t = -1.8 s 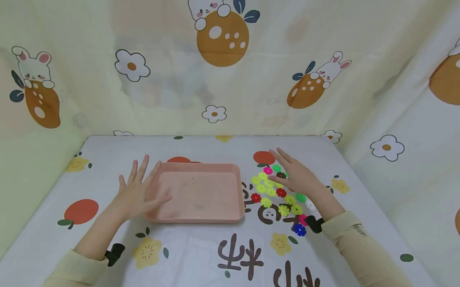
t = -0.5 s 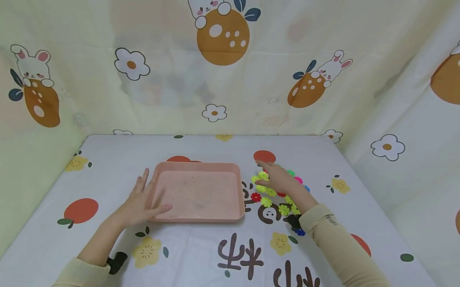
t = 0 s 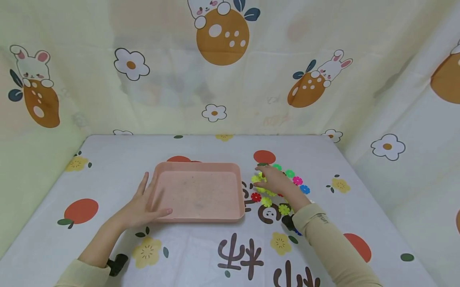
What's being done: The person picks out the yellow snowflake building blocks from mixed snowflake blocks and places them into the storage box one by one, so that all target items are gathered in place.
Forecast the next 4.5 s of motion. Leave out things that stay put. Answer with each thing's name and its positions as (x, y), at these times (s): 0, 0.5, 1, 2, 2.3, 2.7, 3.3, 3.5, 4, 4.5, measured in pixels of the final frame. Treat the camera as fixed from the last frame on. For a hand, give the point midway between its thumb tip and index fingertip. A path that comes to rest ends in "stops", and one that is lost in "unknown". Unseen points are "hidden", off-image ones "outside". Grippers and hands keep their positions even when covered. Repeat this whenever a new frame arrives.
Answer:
yellow snowflake block: (256, 179) (256, 179) (256, 179) (255, 179) (253, 177) (253, 173) (241, 167) (236, 166) (220, 165) (204, 167)
right hand: (261, 176) (261, 178) (262, 180) (261, 179) (259, 178) (259, 173) (248, 169) (243, 168) (227, 166) (212, 168)

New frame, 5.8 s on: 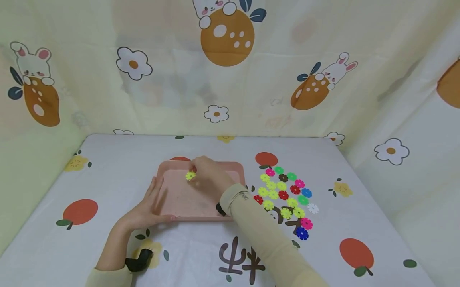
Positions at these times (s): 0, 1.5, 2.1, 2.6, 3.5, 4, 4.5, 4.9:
right hand: (202, 178) (200, 181) (199, 174) (206, 167) (235, 164) (246, 165) (256, 168) (264, 168)

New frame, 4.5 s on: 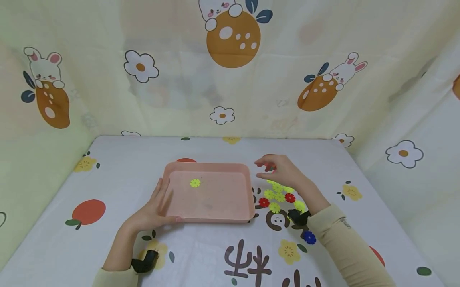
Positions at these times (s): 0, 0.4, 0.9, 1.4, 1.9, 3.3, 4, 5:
yellow snowflake block: (270, 182) (270, 182) (270, 182) (270, 182) (270, 182) (269, 180) (268, 175) (245, 168)
right hand: (262, 170) (270, 170) (274, 172) (275, 175) (276, 178) (276, 180) (274, 176) (252, 169)

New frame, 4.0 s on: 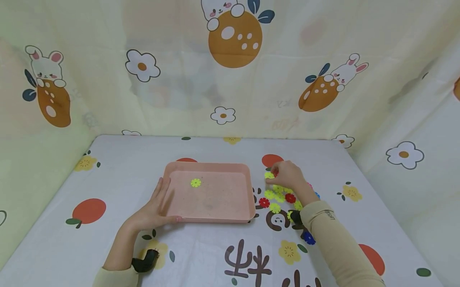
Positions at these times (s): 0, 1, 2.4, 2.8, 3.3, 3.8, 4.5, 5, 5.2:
yellow snowflake block: (269, 175) (246, 168) (213, 173) (209, 177) (207, 180) stops
right hand: (275, 177) (253, 170) (222, 174) (218, 178) (219, 181) (218, 181) (217, 182) (216, 179) (215, 176)

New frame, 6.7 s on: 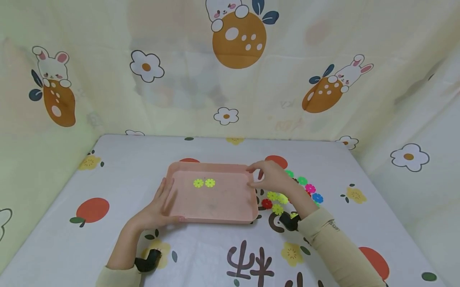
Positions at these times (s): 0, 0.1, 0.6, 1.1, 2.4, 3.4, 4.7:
yellow snowflake block: (272, 195) (272, 195) (272, 195) (272, 195) (273, 196) (272, 195) (257, 187)
right hand: (253, 177) (256, 178) (267, 184) (275, 189) (277, 196) (278, 196) (263, 188)

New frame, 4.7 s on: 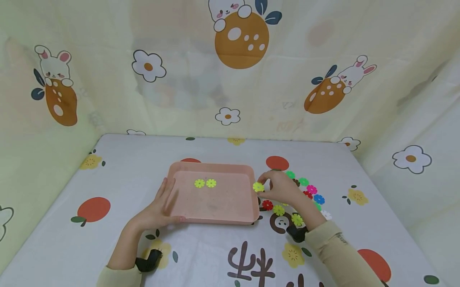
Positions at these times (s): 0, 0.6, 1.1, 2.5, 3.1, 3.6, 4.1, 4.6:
yellow snowflake block: (258, 187) (241, 185) (231, 184) (223, 183) stops
right hand: (264, 188) (248, 186) (238, 186) (230, 184) (230, 184) (234, 182) (240, 179) (252, 180)

